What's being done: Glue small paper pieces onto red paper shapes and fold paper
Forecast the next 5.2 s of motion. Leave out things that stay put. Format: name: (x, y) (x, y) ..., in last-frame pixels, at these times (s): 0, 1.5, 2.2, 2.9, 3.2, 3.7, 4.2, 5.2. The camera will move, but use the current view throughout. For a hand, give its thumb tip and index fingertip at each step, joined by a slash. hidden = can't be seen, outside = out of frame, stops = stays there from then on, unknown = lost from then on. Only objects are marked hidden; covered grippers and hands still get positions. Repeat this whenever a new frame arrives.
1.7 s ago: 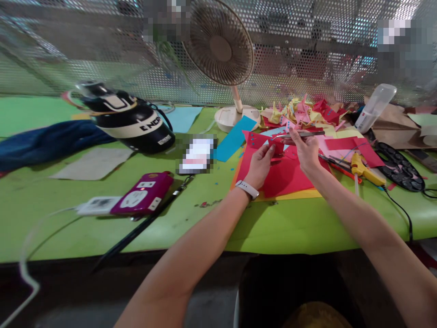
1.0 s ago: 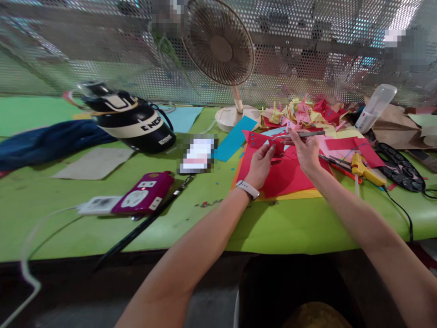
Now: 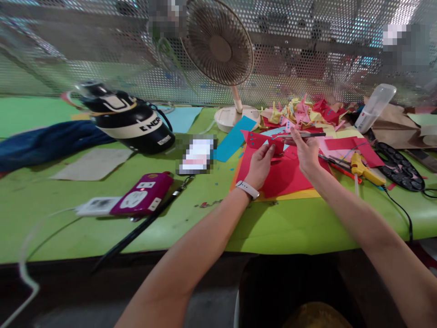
metal tweezers: (305, 135) (306, 134) (307, 133) (306, 127) (300, 153) (299, 156) stops
yellow hot glue gun: (363, 169) (363, 169) (363, 169) (363, 169) (363, 169) (363, 169) (363, 169) (371, 154)
left hand: (277, 144)/(279, 148) (278, 145)/(279, 148) (278, 145)/(279, 146) (279, 147)/(276, 146) (277, 146)/(275, 146) (274, 144)/(268, 144) (275, 144)/(272, 143) (273, 140)/(268, 142)
right hand: (292, 125)/(289, 134) (294, 124)/(289, 132) (294, 124)/(290, 133) (298, 126)/(296, 123) (303, 148)/(293, 145) (304, 141)/(292, 136) unknown

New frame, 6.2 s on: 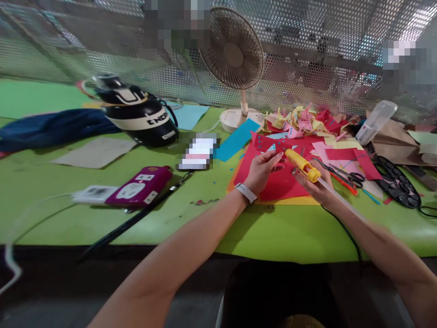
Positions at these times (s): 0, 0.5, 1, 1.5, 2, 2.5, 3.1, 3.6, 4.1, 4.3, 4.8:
red paper shape with blue dots: (272, 146) (273, 146) (274, 145) (274, 145) (274, 145) (274, 145) (274, 145) (274, 145) (274, 145) (273, 145) (264, 142)
yellow hot glue gun: (302, 165) (302, 164) (303, 165) (303, 164) (303, 164) (303, 164) (303, 164) (303, 164) (303, 166) (327, 156) (351, 177)
left hand: (285, 154)/(284, 154) (287, 156)/(287, 155) (287, 157)/(286, 156) (287, 157)/(286, 156) (288, 156)/(285, 156) (287, 157)/(286, 156) (287, 157)/(286, 156) (287, 157)/(285, 156) (288, 157)/(285, 157) (286, 155)/(284, 155) (276, 148)/(272, 148)
right hand: (294, 175)/(304, 175) (295, 173)/(303, 175) (295, 172)/(304, 175) (296, 171)/(302, 174) (296, 170)/(302, 174) (296, 170)/(302, 174) (296, 170)/(301, 173) (297, 170)/(303, 174) (295, 173)/(300, 175) (313, 164)/(317, 164) (351, 186)/(352, 174)

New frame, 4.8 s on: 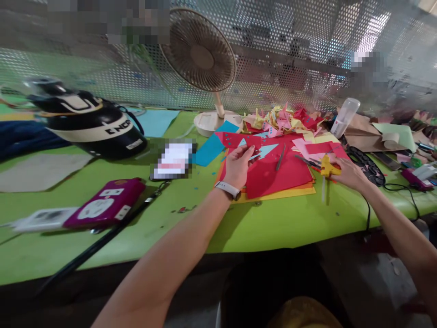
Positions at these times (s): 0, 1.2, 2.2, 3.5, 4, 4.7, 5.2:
red paper shape with blue dots: (244, 142) (233, 141) (231, 141) (227, 143) (229, 143) (241, 148) (255, 153)
metal tweezers: (281, 159) (281, 159) (282, 142) (261, 136) (261, 136) (281, 134) (289, 151)
left hand: (257, 147)/(253, 147) (248, 144)/(243, 146) (245, 143)/(240, 145) (240, 145)/(237, 145) (242, 145)/(238, 146) (252, 151)/(249, 152) (263, 157)/(261, 158)
right hand: (330, 175)/(330, 164) (296, 158)/(295, 154) (278, 148)/(283, 151) (255, 140)/(255, 145) (255, 139)/(255, 145) (271, 137)/(269, 140) (280, 153)/(276, 154)

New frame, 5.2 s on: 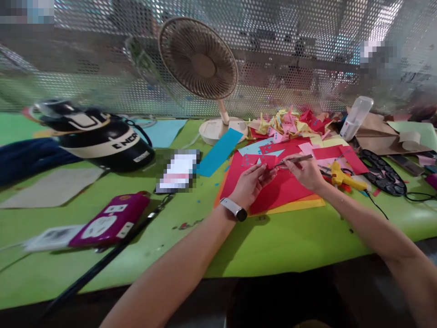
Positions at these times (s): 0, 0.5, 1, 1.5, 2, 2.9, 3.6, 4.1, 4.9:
metal tweezers: (295, 160) (293, 163) (293, 165) (293, 164) (298, 159) (303, 154) (305, 155) stops
left hand: (268, 166)/(265, 166) (261, 162)/(259, 161) (261, 161)/(260, 161) (263, 161)/(260, 162) (269, 164)/(266, 165) (277, 168)/(275, 170) stops
right hand: (285, 161)/(282, 162) (285, 167)/(282, 170) (285, 169)/(281, 171) (285, 169)/(282, 170) (290, 157)/(291, 160) (295, 153)/(295, 154) (294, 154)/(293, 156) (295, 155)/(293, 157) (297, 153)/(296, 153)

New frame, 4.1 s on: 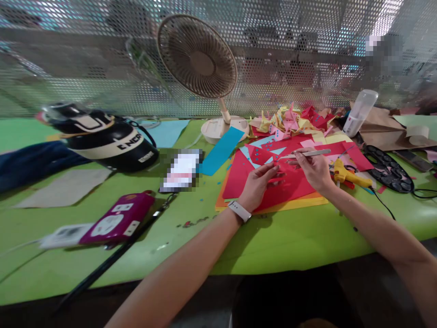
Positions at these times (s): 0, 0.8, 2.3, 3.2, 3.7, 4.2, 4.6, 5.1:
red paper shape with blue dots: (267, 157) (265, 156) (266, 155) (251, 153) (251, 152) (251, 151) (254, 152) (258, 152)
metal tweezers: (308, 154) (309, 153) (309, 153) (299, 181) stops
yellow hot glue gun: (347, 175) (347, 175) (347, 175) (347, 175) (347, 175) (343, 174) (354, 161) (295, 144)
left hand: (281, 167)/(278, 166) (280, 165)/(278, 166) (280, 165)/(279, 166) (266, 159)/(262, 159) (264, 160)/(260, 159) (264, 160)/(261, 158) (268, 160)/(264, 159) (269, 160)/(267, 161)
right hand: (296, 152)/(294, 154) (297, 150)/(297, 151) (297, 151)/(298, 152) (301, 161)/(294, 159) (328, 157)/(314, 150) (351, 183)/(345, 175) (358, 169)/(354, 155) (294, 157)/(298, 153)

